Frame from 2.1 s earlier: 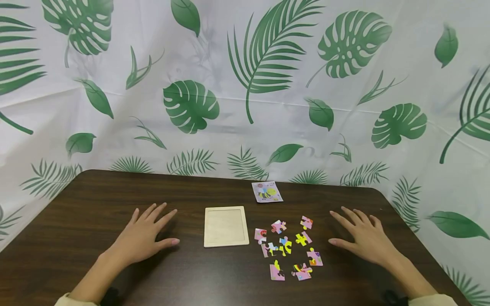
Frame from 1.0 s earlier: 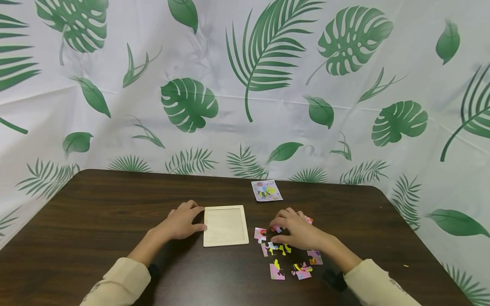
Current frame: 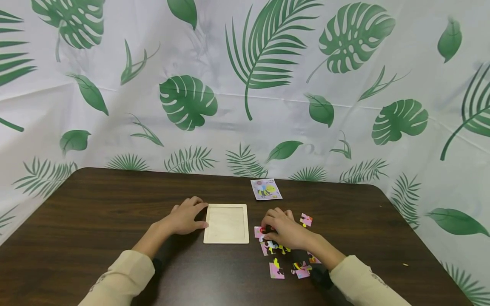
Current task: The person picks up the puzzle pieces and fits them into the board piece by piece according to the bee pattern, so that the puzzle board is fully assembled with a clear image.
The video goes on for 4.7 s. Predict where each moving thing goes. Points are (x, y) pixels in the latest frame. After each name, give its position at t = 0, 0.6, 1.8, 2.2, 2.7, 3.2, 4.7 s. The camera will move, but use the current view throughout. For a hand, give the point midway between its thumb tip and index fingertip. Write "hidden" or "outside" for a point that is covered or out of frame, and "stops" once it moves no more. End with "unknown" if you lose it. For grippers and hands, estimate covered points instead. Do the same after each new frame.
pink corner puzzle piece with red spot: (260, 232) (261, 229) (220, 213) (220, 214) stops
right hand: (265, 235) (266, 231) (225, 214) (226, 215) (224, 214) (224, 213) (274, 217)

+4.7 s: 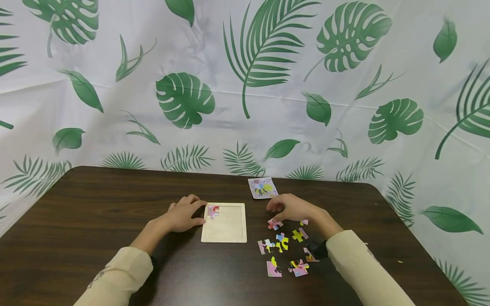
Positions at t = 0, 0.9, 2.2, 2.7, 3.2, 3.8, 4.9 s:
pink edge puzzle piece with antennae: (275, 224) (275, 223) (274, 222) (274, 221) (265, 214) (241, 211) (224, 210)
right hand: (272, 216) (278, 222) (280, 222) (279, 222) (272, 216) (248, 212) (230, 212)

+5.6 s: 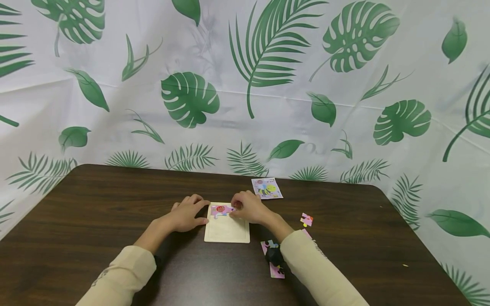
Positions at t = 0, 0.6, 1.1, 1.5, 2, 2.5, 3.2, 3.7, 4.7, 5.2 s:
right hand: (233, 212) (233, 211) (233, 212) (233, 212) (235, 211) (240, 210) (268, 211) (296, 212) (311, 221) (311, 220)

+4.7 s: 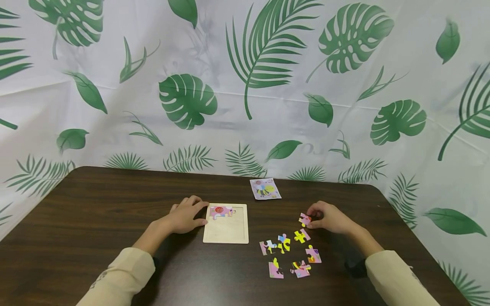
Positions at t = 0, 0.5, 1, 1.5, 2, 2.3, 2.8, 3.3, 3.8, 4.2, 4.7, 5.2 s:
pink corner puzzle piece with yellow tab: (305, 219) (305, 219) (305, 218) (305, 219) (302, 217) (295, 214) (276, 209) (255, 209) (241, 211) stops
right hand: (309, 221) (309, 220) (310, 220) (310, 220) (307, 217) (300, 215) (281, 211) (260, 210) (245, 211) (242, 212) stops

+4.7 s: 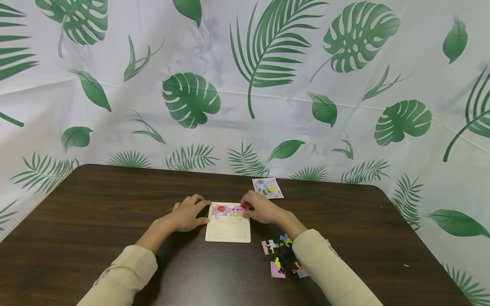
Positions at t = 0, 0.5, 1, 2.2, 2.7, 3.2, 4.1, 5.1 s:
right hand: (244, 212) (243, 212) (242, 211) (243, 211) (251, 213) (264, 228) (273, 248) (274, 248)

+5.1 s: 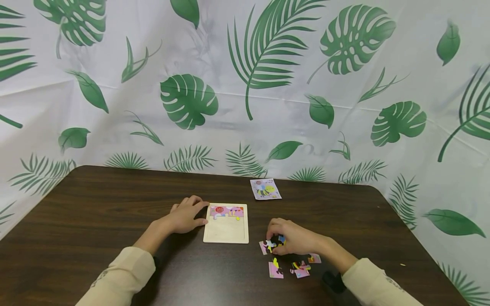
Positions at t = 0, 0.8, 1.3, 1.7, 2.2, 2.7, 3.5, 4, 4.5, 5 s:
pink edge puzzle piece with bee wing and stripes: (266, 247) (267, 246) (267, 244) (266, 241) (258, 227) (241, 221) (218, 219) stops
right hand: (272, 248) (272, 248) (273, 247) (271, 242) (263, 228) (246, 222) (224, 220) stops

